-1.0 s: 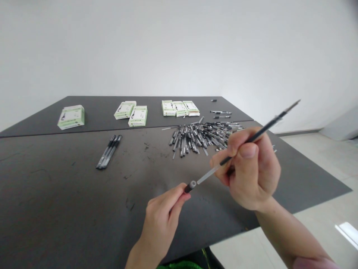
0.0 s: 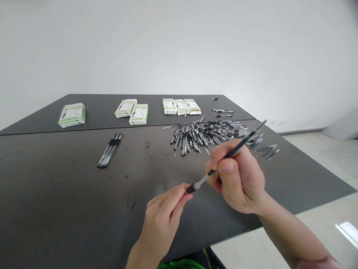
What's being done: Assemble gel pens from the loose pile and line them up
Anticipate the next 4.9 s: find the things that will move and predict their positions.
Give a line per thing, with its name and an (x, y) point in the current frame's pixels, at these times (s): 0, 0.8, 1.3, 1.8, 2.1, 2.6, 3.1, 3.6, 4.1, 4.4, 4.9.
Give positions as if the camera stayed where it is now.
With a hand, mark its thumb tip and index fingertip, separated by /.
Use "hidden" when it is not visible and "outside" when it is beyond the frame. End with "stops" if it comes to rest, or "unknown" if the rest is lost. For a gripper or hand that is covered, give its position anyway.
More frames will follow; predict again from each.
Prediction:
clear gel pen barrel with black grip: (190, 190) (170, 182) (163, 179) (163, 183) (166, 181) (177, 182) (178, 179) (180, 180) (179, 179) (183, 181) (187, 184)
black ink refill: (230, 154) (178, 165) (170, 161) (171, 168) (175, 165) (186, 168) (185, 166) (189, 168) (189, 167) (196, 171) (201, 174)
silver pen tip cone: hidden hidden hidden hidden hidden hidden (220, 148) (212, 154) (201, 163) (203, 167) (206, 172)
left hand: (187, 195)/(191, 189) (166, 189)/(174, 184) (159, 190)/(168, 187) (157, 192)/(166, 192) (162, 189)/(170, 189) (173, 189)/(176, 189) (176, 188)/(177, 190) (178, 189)/(179, 190) (177, 187)/(177, 185) (180, 190)/(179, 184) (184, 191)/(182, 186)
right hand: (218, 163)/(210, 168) (177, 174)/(173, 176) (183, 170)/(179, 165) unknown

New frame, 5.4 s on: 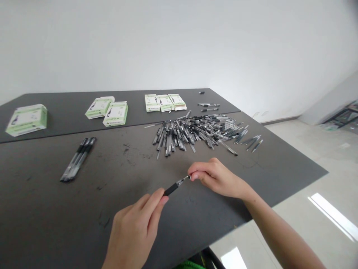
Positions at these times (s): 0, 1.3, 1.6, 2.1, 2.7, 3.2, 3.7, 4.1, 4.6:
clear gel pen barrel with black grip: (169, 191) (175, 194) (175, 194) (175, 196) (174, 195) (171, 195) (173, 196) (173, 196) (169, 194)
silver pen tip cone: (189, 176) (188, 186) (190, 186) (189, 189) (186, 190) (186, 186) (185, 190) (183, 191) (179, 189)
right hand: (192, 175)/(190, 182) (186, 177)/(199, 191) (195, 181)/(190, 179) (191, 191)/(188, 188) (187, 188)/(185, 192) (186, 192)/(185, 184) (184, 191)/(186, 193) (185, 190)/(187, 198) (177, 183)/(188, 193)

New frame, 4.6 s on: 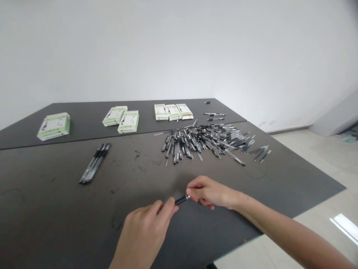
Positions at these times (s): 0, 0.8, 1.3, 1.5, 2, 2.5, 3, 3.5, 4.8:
clear gel pen barrel with black grip: (179, 201) (148, 198) (150, 198) (151, 198) (147, 197) (164, 203) (168, 208) (169, 209) (174, 209)
silver pen tip cone: (189, 197) (161, 184) (164, 184) (165, 183) (160, 182) (178, 194) (183, 199) (184, 201) hidden
clear pen cap with black clip: hidden hidden hidden (169, 158) (182, 177) (189, 193) (192, 195) (194, 196) (193, 199)
left hand: (173, 209)/(174, 205) (142, 208)/(146, 204) (144, 209)/(147, 205) (145, 209)/(147, 204) (142, 209)/(146, 200) (157, 213)/(159, 204) (162, 217)/(165, 208) (162, 218)/(165, 209) (167, 217)/(170, 209)
right hand: (187, 190)/(197, 201) (173, 150)/(172, 152) (171, 159)/(167, 157) (171, 161)/(167, 159) (184, 183)/(183, 180) (194, 195)/(188, 194) (198, 197)/(191, 196) (199, 198)/(193, 197) (208, 218)/(184, 177)

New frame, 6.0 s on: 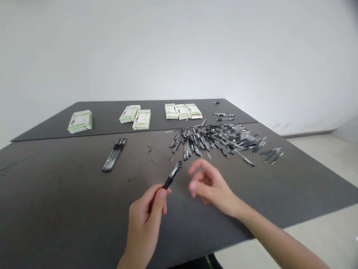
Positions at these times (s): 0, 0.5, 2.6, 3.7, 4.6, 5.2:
clear gel pen barrel with black grip: (167, 184) (146, 164) hidden (122, 152) stops
clear pen cap with black clip: (176, 170) (141, 141) hidden hidden (130, 141) (130, 141)
left hand: (166, 190)/(171, 192) (128, 212)/(135, 207) (140, 213)/(143, 220) (130, 212)/(132, 226) unknown
right hand: (190, 177)/(192, 172) (142, 145)/(151, 157) unknown

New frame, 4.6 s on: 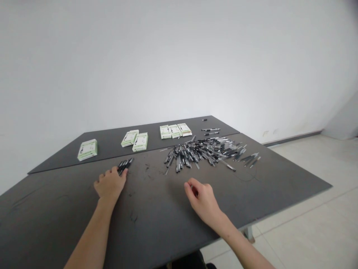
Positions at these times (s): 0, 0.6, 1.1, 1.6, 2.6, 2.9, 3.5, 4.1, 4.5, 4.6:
clear gel pen barrel with black grip: hidden hidden hidden hidden (180, 166) (180, 166) (176, 188) (171, 192) stops
right hand: (187, 184)/(190, 196) (212, 159)/(211, 166) (181, 152)/(182, 148) (178, 153)/(180, 150) (173, 166)/(175, 161) (176, 161)/(179, 162) (178, 202)/(177, 198) (167, 149)/(168, 145) (164, 151)/(165, 147) (165, 151)/(165, 147)

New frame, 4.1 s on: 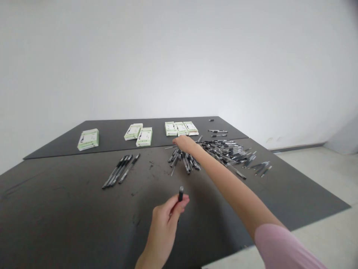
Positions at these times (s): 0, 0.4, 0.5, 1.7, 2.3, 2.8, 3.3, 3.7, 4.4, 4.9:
clear gel pen barrel with black grip: (181, 197) (181, 199) (182, 199) (163, 176) (175, 183) (185, 190) (188, 194) (183, 191) (179, 192) (182, 193)
black ink refill: (173, 147) (174, 147) (173, 148) (186, 166) (188, 171) (200, 173) (213, 155) (210, 157) (207, 157) (205, 159)
left hand: (184, 200)/(188, 197) (184, 203)/(190, 200) (185, 202)/(190, 201) (164, 178)/(170, 186) (181, 187)/(183, 197) (190, 192)/(192, 199) (191, 197)/(196, 201) (186, 194)/(190, 200) (183, 195)/(186, 202) (185, 197)/(188, 204)
right hand: (175, 147)/(175, 143) (170, 149)/(171, 145) (170, 149)/(171, 145) (194, 167)/(185, 166) (197, 181)/(193, 174) (192, 180)/(193, 184) (210, 160)/(207, 170) (203, 161)/(198, 168) (199, 163)/(195, 168) (197, 166)/(193, 169)

